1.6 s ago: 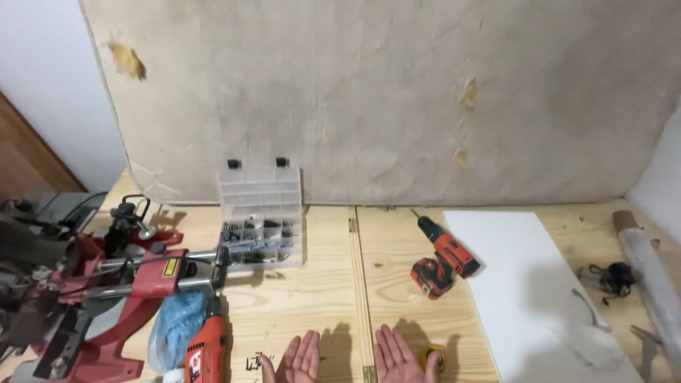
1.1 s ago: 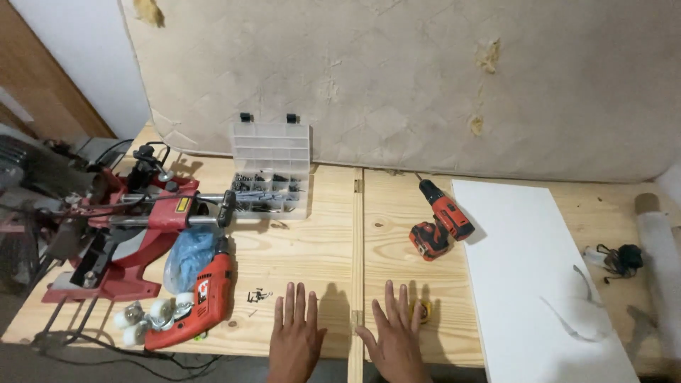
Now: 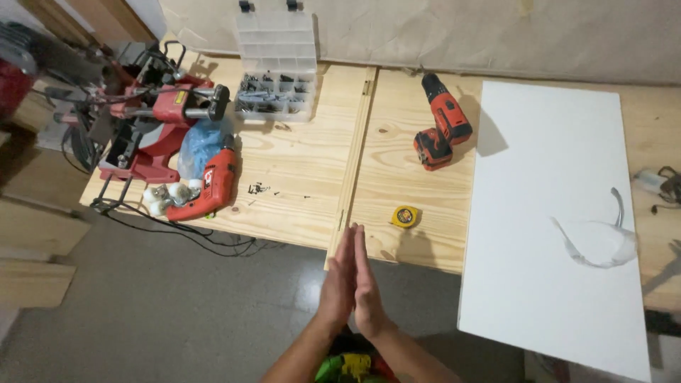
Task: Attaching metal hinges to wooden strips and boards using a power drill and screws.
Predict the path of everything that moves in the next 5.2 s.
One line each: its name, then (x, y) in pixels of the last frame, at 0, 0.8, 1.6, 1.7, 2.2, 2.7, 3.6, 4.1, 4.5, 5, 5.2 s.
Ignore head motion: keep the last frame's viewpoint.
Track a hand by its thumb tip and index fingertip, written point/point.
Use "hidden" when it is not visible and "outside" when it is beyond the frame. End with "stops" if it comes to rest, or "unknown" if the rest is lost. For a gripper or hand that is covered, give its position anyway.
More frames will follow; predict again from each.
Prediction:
yellow tape measure: (404, 217) (336, 268) (351, 166) (351, 166) (350, 165) (349, 165) (386, 187) (407, 199) stops
left hand: (296, 248)/(320, 221) (326, 268)/(331, 251) (333, 277)/(330, 279) (334, 276)/(329, 276) (328, 269)/(324, 267) (322, 266)/(321, 267) (330, 217)/(334, 216) (328, 218)/(332, 213) (329, 223)/(334, 214) stops
right hand: (368, 289)/(360, 230) (327, 279)/(323, 250) (346, 180)/(347, 179) (347, 179)/(349, 179) (344, 173)/(344, 175) (345, 174)/(345, 176) (385, 203)/(386, 197) (343, 216)/(346, 212) (342, 213)/(345, 209) stops

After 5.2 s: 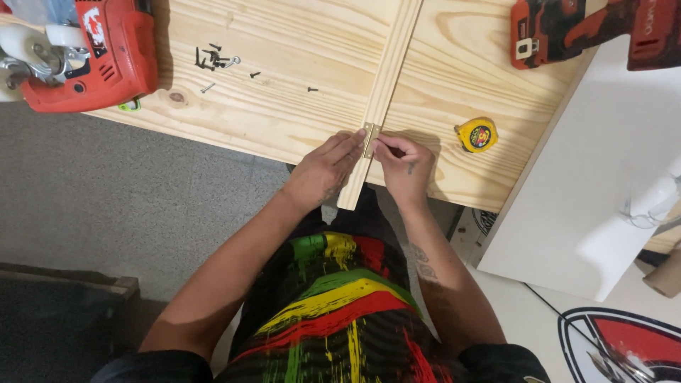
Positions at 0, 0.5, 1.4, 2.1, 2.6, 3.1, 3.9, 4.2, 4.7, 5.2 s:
small black screw: (312, 89) (312, 89) (312, 89) (312, 89) (312, 89) (312, 89) (354, 124) (369, 126) hidden hidden
left hand: (359, 160)/(368, 147) (359, 162)/(367, 149) (352, 160)/(360, 148) (365, 142)/(368, 143) (363, 140)/(361, 141) (343, 137)/(347, 138) (353, 127)/(355, 126) (364, 127)/(366, 130) (369, 124)/(373, 128) (368, 122)/(373, 126)

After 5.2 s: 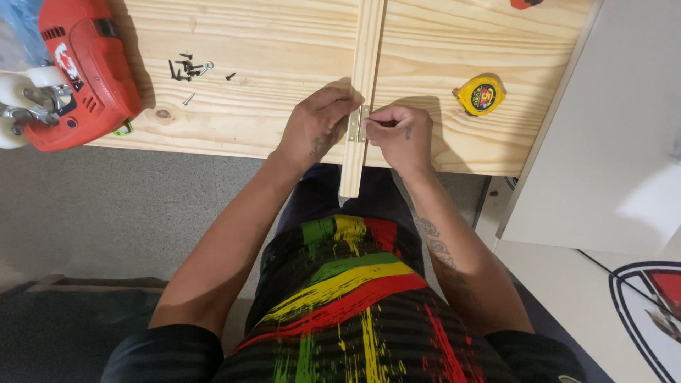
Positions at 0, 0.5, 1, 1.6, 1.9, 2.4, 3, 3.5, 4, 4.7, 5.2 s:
orange and black cordless drill: (526, 3) (526, 3) (526, 3) (526, 3) (526, 3) (526, 3) outside (356, 158) (350, 152) (329, 152) (322, 150)
left hand: (353, 104)/(359, 107) (355, 105)/(360, 107) (353, 107)/(361, 107) (360, 112)/(359, 113) (359, 115)/(359, 115) (356, 119)/(357, 119) (352, 115)/(368, 97) (349, 119)/(346, 101) (354, 115)/(351, 94) (357, 112)/(356, 89) (348, 125)/(338, 104)
right hand: (361, 122)/(368, 114) (361, 121)/(367, 115) (363, 121)/(368, 115) (360, 121)/(367, 116) (360, 120)/(368, 115) (372, 121)/(379, 112) outside (414, 159)/(413, 145) (410, 161)/(421, 153) (410, 162)/(426, 159) (393, 158)/(399, 151)

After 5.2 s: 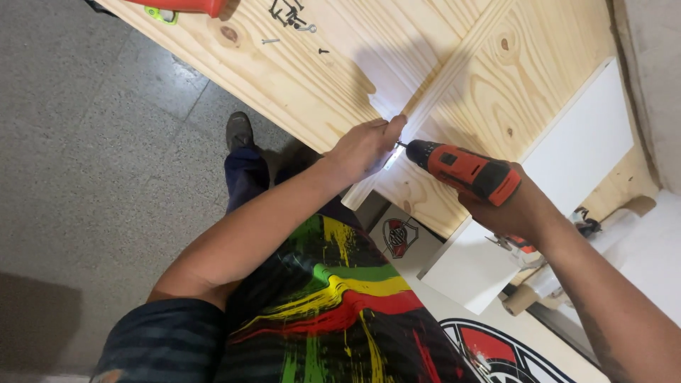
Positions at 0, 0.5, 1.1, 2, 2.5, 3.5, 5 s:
orange and black cordless drill: (468, 176) (465, 174) (457, 173) (605, 154) (603, 175) (594, 168) (594, 168)
left hand: (395, 151)/(397, 132) (393, 151)/(396, 134) (389, 151)/(400, 121) (386, 172)/(384, 161) (397, 168)/(391, 172) (391, 170)/(385, 169) (374, 174)/(379, 167)
right hand: (461, 199)/(460, 195) (459, 197)/(465, 193) (470, 193)/(462, 185) (561, 127)/(587, 116) (574, 133)/(575, 128) (395, 165)/(393, 164) (388, 165)/(394, 159)

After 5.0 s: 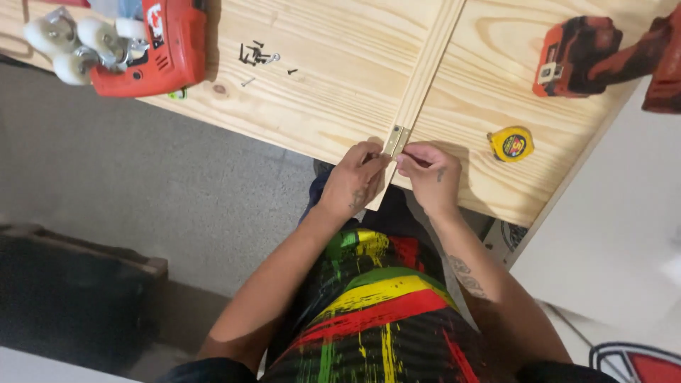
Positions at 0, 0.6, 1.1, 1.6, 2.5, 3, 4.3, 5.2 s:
small black screw: (292, 71) (298, 72) hidden hidden (381, 158) (383, 157) (382, 160) (386, 151)
left hand: (383, 168)/(389, 160) (300, 75)/(297, 69) (358, 152)/(359, 156) (383, 151)/(387, 154) (381, 159)/(379, 157) (384, 158)/(382, 154) (380, 162)/(375, 162) (387, 153)/(384, 148)
right hand: (397, 155)/(406, 147) (413, 155)/(414, 150) (411, 157)/(412, 154) (410, 159)/(409, 155) (393, 169)/(404, 160) (402, 160)/(405, 154) (398, 160)/(403, 152) (394, 169)/(406, 156)

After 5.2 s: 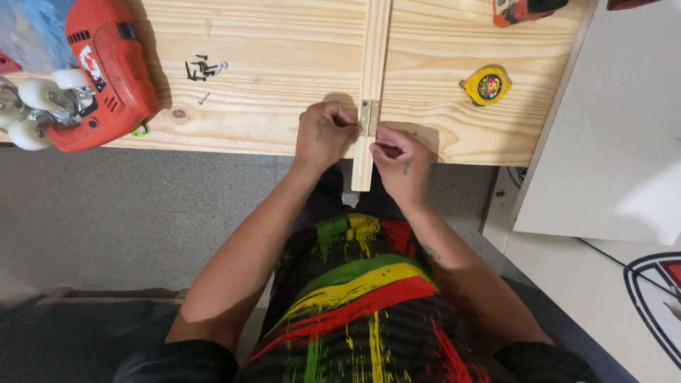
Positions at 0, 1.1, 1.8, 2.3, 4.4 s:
orange and black cordless drill: (532, 10) (532, 10) (532, 10) (532, 10) (533, 209)
left hand: (361, 129)/(357, 126) (361, 129)/(358, 124) (360, 128)/(357, 124) (350, 137)/(355, 131) (358, 132)/(361, 141)
right hand: (371, 145)/(379, 128) (366, 130)/(376, 128) (363, 135)/(374, 132) (365, 137)/(376, 128) (517, 210)/(511, 211)

